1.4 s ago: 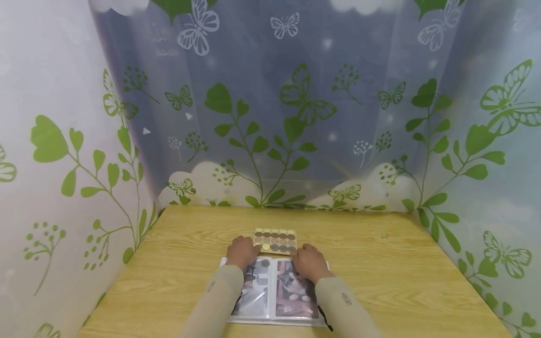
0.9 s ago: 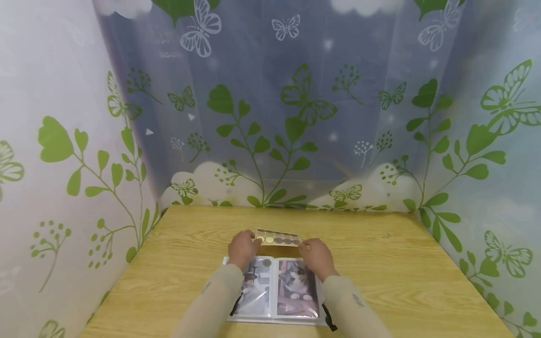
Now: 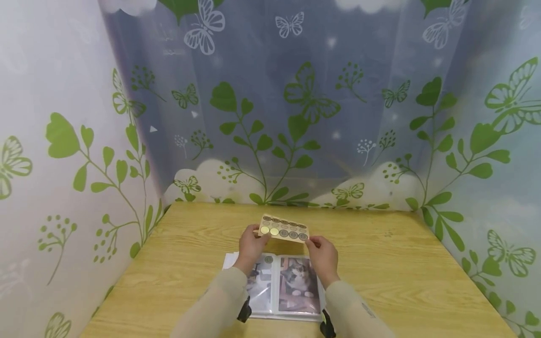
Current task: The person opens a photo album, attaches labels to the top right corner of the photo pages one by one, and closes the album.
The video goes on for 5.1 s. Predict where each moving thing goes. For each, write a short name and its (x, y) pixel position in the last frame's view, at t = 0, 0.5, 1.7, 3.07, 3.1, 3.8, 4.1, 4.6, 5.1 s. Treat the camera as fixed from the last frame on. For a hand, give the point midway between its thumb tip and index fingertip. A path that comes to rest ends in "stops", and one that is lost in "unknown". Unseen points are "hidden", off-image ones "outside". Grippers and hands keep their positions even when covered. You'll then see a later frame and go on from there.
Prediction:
round gray-brown sticker: (284, 234) (284, 234) (284, 234) hidden hidden hidden hidden (302, 249) (319, 239)
left hand: (266, 227) (268, 228) (277, 233) (287, 243) (287, 243) (287, 244) (286, 243) (285, 243) (276, 236)
right hand: (306, 236) (306, 238) (307, 243) (291, 244) (291, 244) (294, 243) (292, 243) (298, 240) (316, 236)

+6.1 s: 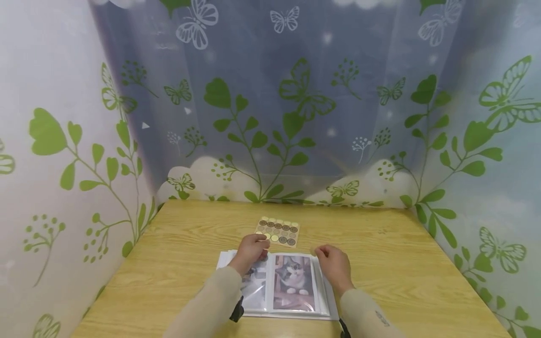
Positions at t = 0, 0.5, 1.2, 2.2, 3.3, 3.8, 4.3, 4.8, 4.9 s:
round gray-brown sticker: (314, 250) (314, 253) (311, 253) (304, 260) hidden hidden hidden (304, 260) (304, 260)
left hand: (268, 236) (277, 255) (287, 288) stops
right hand: (314, 246) (314, 248) (309, 248) (301, 258) (298, 260) (291, 263) (292, 268) (299, 265) (300, 264)

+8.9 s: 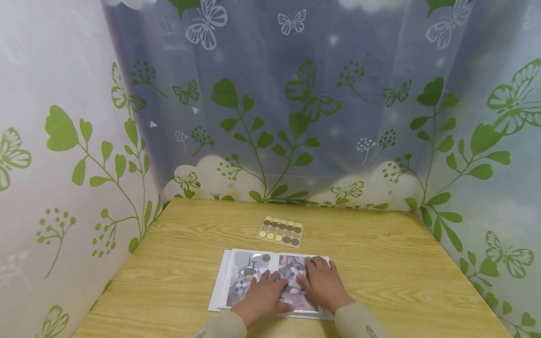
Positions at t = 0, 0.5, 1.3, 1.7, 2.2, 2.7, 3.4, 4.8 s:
left hand: (289, 288) (289, 288) (290, 287) (290, 287) (296, 290) (298, 295) (297, 291) (266, 266)
right hand: (301, 263) (298, 262) (306, 265) (312, 271) (317, 273) (318, 273) (318, 273) (311, 274)

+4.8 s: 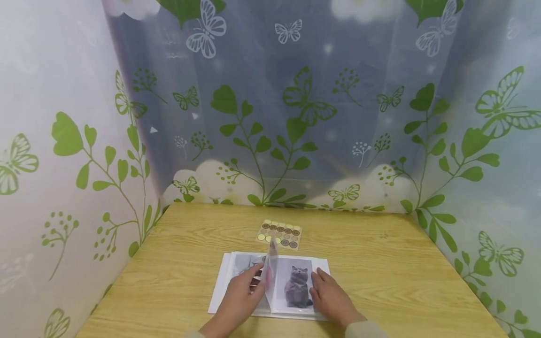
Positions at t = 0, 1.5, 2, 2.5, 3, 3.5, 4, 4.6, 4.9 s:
left hand: (265, 267) (230, 288) (230, 291) (225, 292) (229, 278) (237, 262) (246, 243) (255, 227) (260, 228)

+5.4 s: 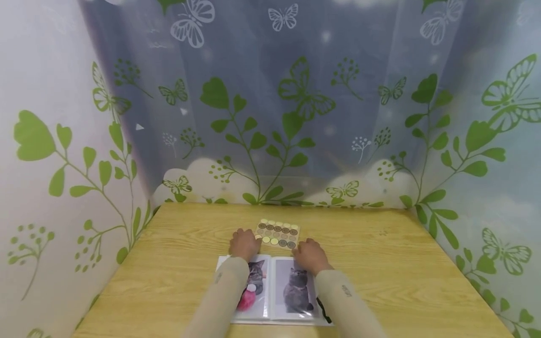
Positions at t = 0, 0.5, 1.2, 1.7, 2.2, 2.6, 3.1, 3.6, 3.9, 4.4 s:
sheet of round stickers: (277, 235) (278, 236) (282, 231) (285, 226) (283, 234) (281, 232) (279, 232) (277, 236) stops
left hand: (257, 236) (260, 240) (264, 232) (268, 228) (265, 230) (276, 233) (284, 237) (282, 243) (284, 249) (286, 249)
right hand: (295, 244) (294, 245) (303, 232) (308, 232) (307, 236) (304, 236) (302, 239) (296, 243) (289, 246) (287, 249)

